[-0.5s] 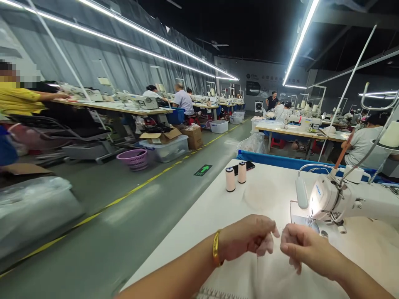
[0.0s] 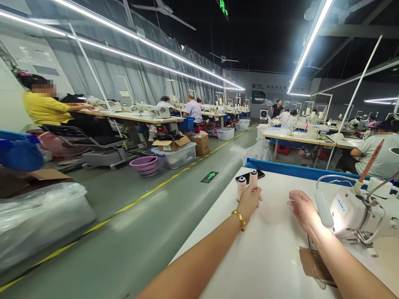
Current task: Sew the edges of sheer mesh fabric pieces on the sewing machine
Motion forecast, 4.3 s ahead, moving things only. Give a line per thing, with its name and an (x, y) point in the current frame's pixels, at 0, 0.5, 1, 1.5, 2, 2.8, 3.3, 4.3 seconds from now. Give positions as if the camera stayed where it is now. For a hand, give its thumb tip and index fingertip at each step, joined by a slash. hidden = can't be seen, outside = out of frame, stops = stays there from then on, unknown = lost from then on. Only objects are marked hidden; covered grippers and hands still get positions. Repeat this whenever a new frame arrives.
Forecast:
sheer pale pink mesh piece: (274, 206) (272, 207) (283, 203) stops
sheer pale pink mesh piece: hidden hidden hidden outside outside (342, 295) (342, 291) outside
left hand: (265, 186)/(261, 193) (262, 196)/(265, 189) (274, 212)/(272, 197) (296, 219)/(296, 209) (343, 288)/(353, 279) (326, 272)/(323, 279) (340, 262)/(325, 267) (349, 288)/(336, 280)
right hand: (288, 189)/(288, 196) (280, 191)/(282, 192) (281, 200)/(281, 191) outside/(346, 293) outside outside/(361, 280) (355, 284)/(341, 270) (363, 298)/(357, 298)

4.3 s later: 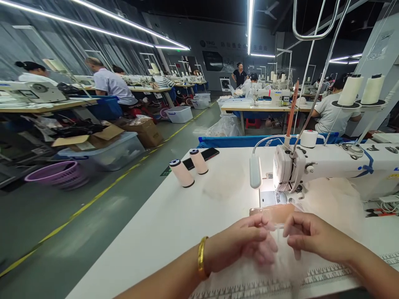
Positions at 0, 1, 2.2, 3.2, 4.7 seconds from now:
sheer pale pink mesh piece: (279, 253) (280, 230) (279, 232) (282, 230) (281, 222)
left hand: (272, 242)/(269, 235) (280, 213)/(275, 218) (283, 216)/(279, 216) (274, 213)/(273, 223) (283, 253)/(276, 228)
right hand: (286, 243)/(286, 241) (281, 209)/(284, 219) (283, 214)/(283, 221) (284, 206)/(284, 212) (288, 230)/(283, 221)

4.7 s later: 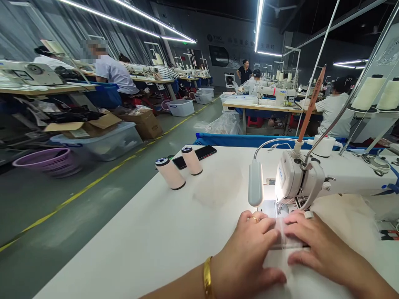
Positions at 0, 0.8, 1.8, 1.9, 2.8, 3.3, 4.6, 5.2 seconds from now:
sheer pale pink mesh piece: (282, 241) (282, 217) (283, 236) (283, 236) (281, 217) (283, 231) (279, 217) (277, 217)
left hand: (283, 281)/(277, 249) (271, 227)/(275, 234) (275, 242)/(275, 255) (276, 239)/(276, 250) (283, 216)/(283, 229) (278, 237)/(283, 246) (273, 220)/(274, 228) (278, 233)/(271, 217)
right hand: (290, 252)/(285, 240) (294, 216)/(286, 218) (296, 243)/(292, 250) (296, 239)/(294, 247) (292, 215)/(284, 219) (296, 238)/(283, 245) (297, 223)/(282, 221) (296, 222)/(281, 215)

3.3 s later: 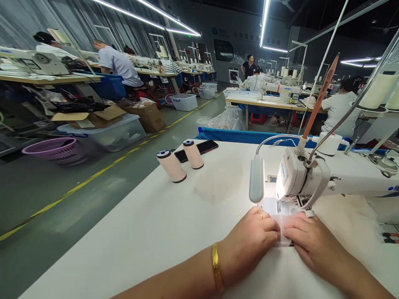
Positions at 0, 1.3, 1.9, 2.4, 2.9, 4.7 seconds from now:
sheer pale pink mesh piece: (282, 228) (279, 215) (277, 214) (280, 227) (281, 225) (277, 208)
left hand: (277, 235)/(282, 243) (272, 217)/(273, 225) (277, 231)/(270, 214) (275, 236)/(269, 237) (276, 233)/(280, 235) unknown
right hand: (295, 236)/(282, 243) (297, 222)/(281, 218) (296, 221)/(281, 213) (292, 232)/(285, 240) (294, 232)/(285, 240) (298, 221)/(281, 212)

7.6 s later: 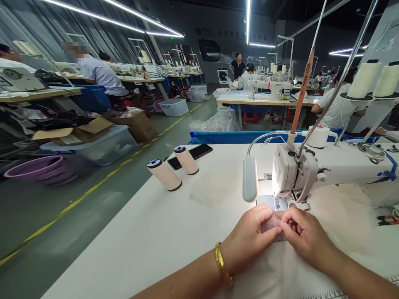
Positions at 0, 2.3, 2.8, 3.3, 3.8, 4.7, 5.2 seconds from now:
sheer pale pink mesh piece: (279, 245) (280, 229) (279, 227) (278, 226) (277, 213) (278, 221) (279, 219)
left hand: (279, 229)/(267, 232) (275, 217)/(279, 221) (275, 215)/(276, 222) (271, 241)/(270, 242) (277, 220)/(277, 219) (265, 229)/(275, 232) (269, 225)/(273, 234)
right hand: (282, 224)/(286, 232) (290, 215)/(287, 224) (290, 214)/(281, 213) (289, 226)/(281, 233) (287, 209)/(283, 216) (293, 227)/(285, 235) (293, 225)/(280, 230)

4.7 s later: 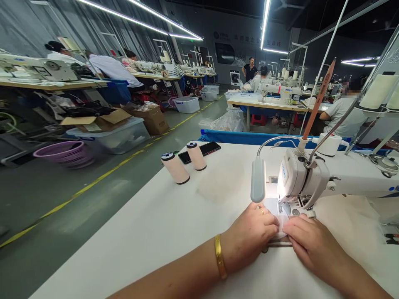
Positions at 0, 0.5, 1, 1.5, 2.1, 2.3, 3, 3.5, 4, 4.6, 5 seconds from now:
sheer pale pink mesh piece: (281, 226) (281, 224) (280, 219) (280, 215) (279, 223) (285, 226) (281, 223) (283, 217) stops
right hand: (295, 234)/(287, 242) (296, 231)/(281, 235) (297, 227)/(280, 225) (296, 222)/(282, 222) (301, 222)/(285, 217) (307, 219)/(296, 221) (291, 233)/(289, 237) (290, 226)/(287, 234) (291, 232)/(283, 230) stops

